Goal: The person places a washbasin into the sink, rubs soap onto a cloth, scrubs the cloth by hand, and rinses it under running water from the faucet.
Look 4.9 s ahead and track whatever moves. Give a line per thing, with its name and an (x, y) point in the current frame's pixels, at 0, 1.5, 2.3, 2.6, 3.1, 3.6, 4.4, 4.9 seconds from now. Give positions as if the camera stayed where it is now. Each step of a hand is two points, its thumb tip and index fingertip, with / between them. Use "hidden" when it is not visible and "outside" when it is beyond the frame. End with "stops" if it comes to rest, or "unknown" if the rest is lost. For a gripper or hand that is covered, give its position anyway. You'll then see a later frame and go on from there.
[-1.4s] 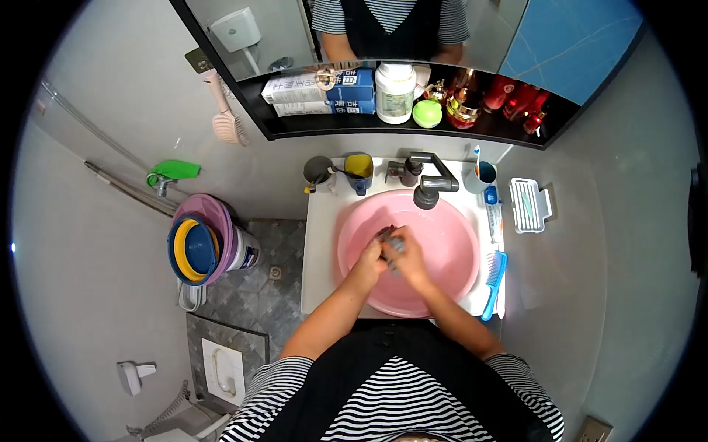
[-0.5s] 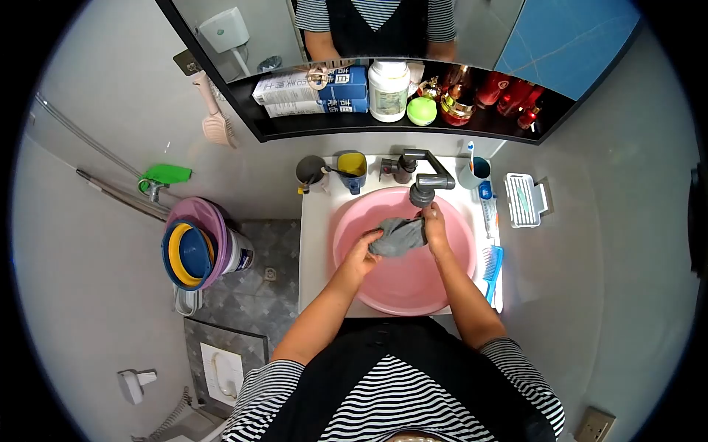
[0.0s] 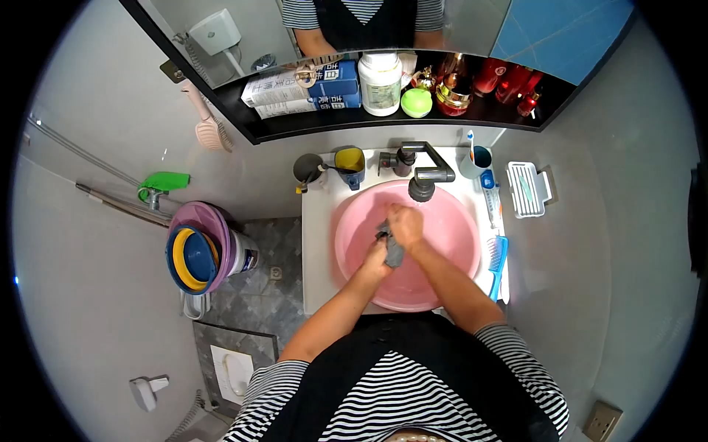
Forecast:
gray cloth: (391, 246) (395, 230) (377, 236) (403, 239) (391, 231) (393, 231) (395, 241) (396, 227)
left hand: (385, 229)/(396, 227) (374, 221)/(375, 223) (378, 219)/(392, 225) (393, 216)/(400, 220) (375, 218)/(388, 232) (379, 221)/(383, 224) (390, 219)/(402, 219) (375, 220)/(378, 225)
right hand: (383, 216)/(387, 223) (419, 212)/(429, 206) (371, 237)/(374, 227) (407, 214)/(418, 209) (391, 225)/(392, 219) (408, 209)/(414, 203) (393, 211)/(398, 212) (422, 215)/(427, 207)

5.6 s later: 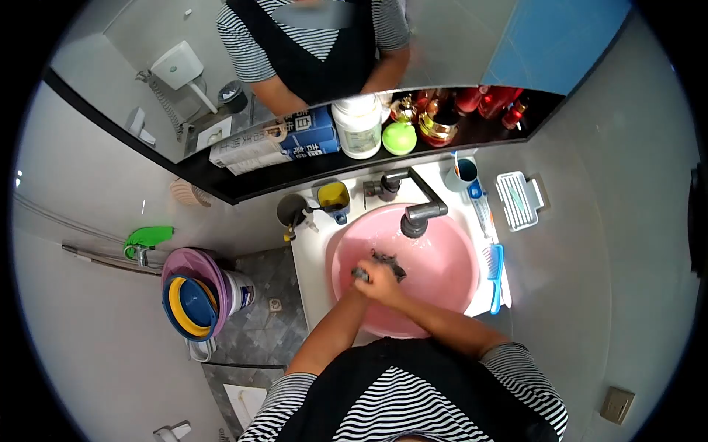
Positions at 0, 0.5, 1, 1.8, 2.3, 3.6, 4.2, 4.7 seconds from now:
gray cloth: (385, 264) (383, 251) (368, 270) (368, 266) (382, 263) (373, 257) (379, 256) (380, 262)
left hand: (367, 250)/(382, 248) (366, 260)/(370, 268) (363, 249)/(372, 246) (364, 249)/(379, 251) (366, 258)/(363, 255) (372, 248)/(382, 247) (365, 258)/(373, 264) (375, 247)/(385, 249)
right hand: (361, 275)/(361, 266) (400, 249)/(406, 239) (366, 277)/(366, 269) (365, 276)/(365, 271) (406, 241)/(409, 239) (369, 263)/(373, 259) (378, 258)/(380, 250) (383, 244)/(386, 247)

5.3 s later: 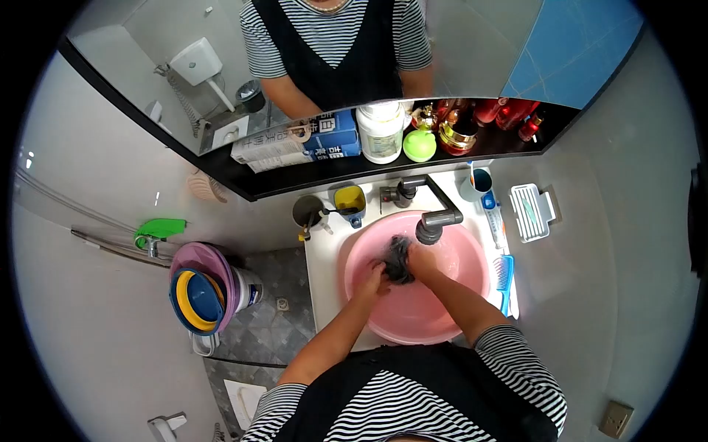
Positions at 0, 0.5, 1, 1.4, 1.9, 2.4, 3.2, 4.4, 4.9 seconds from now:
gray cloth: (398, 261) (400, 273) (400, 269) (406, 273) (399, 265) (403, 268) (400, 268) (401, 273) (401, 281)
left hand: (381, 262)/(381, 263) (392, 249)/(402, 253) (386, 260)/(389, 265) (397, 249)/(409, 253) (383, 262)/(385, 265) (388, 248)/(392, 249) (385, 251)/(394, 251) (394, 263)/(410, 265) (389, 262)/(399, 264)
right hand: (413, 253)/(417, 251) (401, 250)/(404, 252) (402, 246)/(405, 251) (406, 246)/(411, 248) (407, 250)/(408, 249) (420, 244)/(423, 241) (406, 246)/(410, 239) (403, 254)/(403, 254) (401, 263)/(399, 265)

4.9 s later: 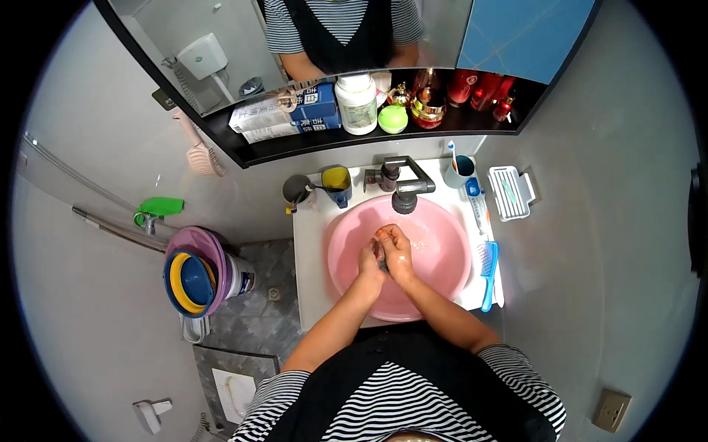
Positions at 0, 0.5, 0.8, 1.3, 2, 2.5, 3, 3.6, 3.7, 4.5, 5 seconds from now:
gray cloth: (381, 254) (380, 277) (384, 267) (389, 251) (370, 254) (340, 239) (339, 241) (344, 237) (342, 235) (344, 264) (358, 265)
pink plastic washbasin: (399, 257) (399, 257) (399, 257) (399, 257) (399, 257) (399, 257) (403, 254) (413, 262) (419, 262) (434, 262) (442, 262)
left hand: (371, 238)/(379, 240) (389, 243)/(395, 251) (405, 251)/(409, 264) (378, 235)/(391, 249) (362, 236)/(365, 239) (332, 224)/(338, 223) (328, 226)/(335, 225) (331, 222)/(340, 221) (331, 221)/(339, 220) (341, 248)/(356, 257) (353, 248)/(361, 256)
right hand: (379, 233)/(376, 235) (373, 269)/(378, 271) (368, 297)/(375, 290) (393, 228)/(387, 239) (419, 257)/(415, 250) (395, 279)/(399, 271) (428, 299)/(448, 299) (428, 324)/(440, 306) (434, 327)/(445, 308) (451, 320)/(473, 301) (458, 328)/(493, 304)

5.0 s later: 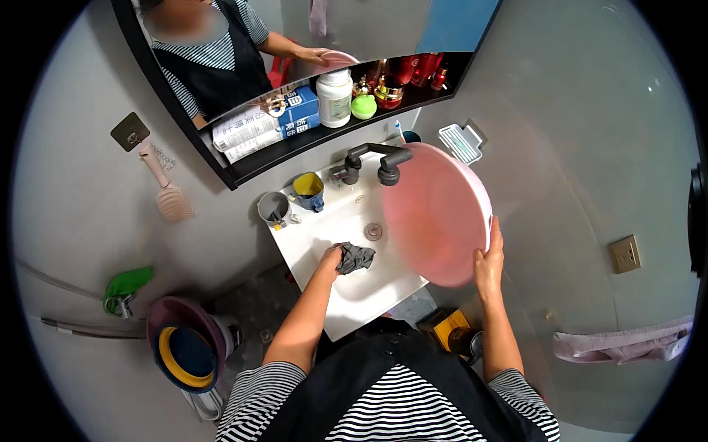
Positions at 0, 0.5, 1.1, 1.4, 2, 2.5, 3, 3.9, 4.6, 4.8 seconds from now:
gray cloth: (355, 257) (362, 242) (363, 203) (356, 201) (356, 201) (385, 223) (393, 221) (415, 212) (405, 220) (410, 205)
pink plastic washbasin: (436, 214) (446, 209) (405, 227) (398, 227) (401, 226) (396, 230) stops
left hand: (344, 244)/(355, 248) (354, 232)/(342, 217) (349, 191)/(345, 181) (339, 187)/(338, 182) (347, 188)/(349, 185) (378, 214)/(374, 207) (370, 215)/(370, 216) (393, 223)/(385, 220) (384, 215)/(383, 214) (384, 201)/(382, 196)
right hand: (482, 250)/(498, 218) (480, 251)/(497, 216) (450, 254)/(449, 246) (442, 253)/(438, 248) (466, 217)/(469, 211) (391, 203)/(390, 207) (403, 187)/(396, 198) (407, 199)/(400, 205) (413, 197)/(410, 196) (415, 180)/(410, 176)

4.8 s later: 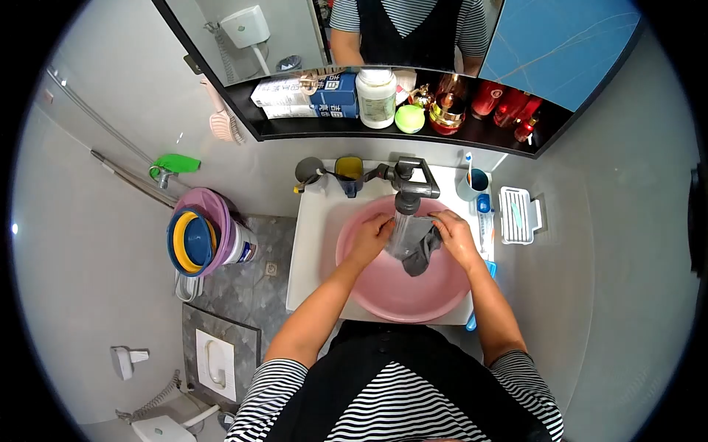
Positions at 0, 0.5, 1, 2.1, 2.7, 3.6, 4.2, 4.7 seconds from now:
gray cloth: (415, 244) (399, 249) (397, 248) (382, 245) (389, 244) (398, 246) (376, 245) (393, 246)
left hand: (392, 225)/(395, 219) (376, 248)/(377, 240) (377, 241)/(381, 252) (384, 233)/(396, 235) (370, 233)/(367, 228) (386, 233)/(393, 239) (383, 232)/(392, 234) (374, 241)/(376, 251)
right hand: (437, 224)/(434, 216) (409, 248)/(412, 244) (395, 231)/(390, 233) (384, 233)/(390, 236) (414, 232)/(421, 225) (412, 228)/(418, 229) (366, 246)/(372, 249) (407, 239)/(410, 232)

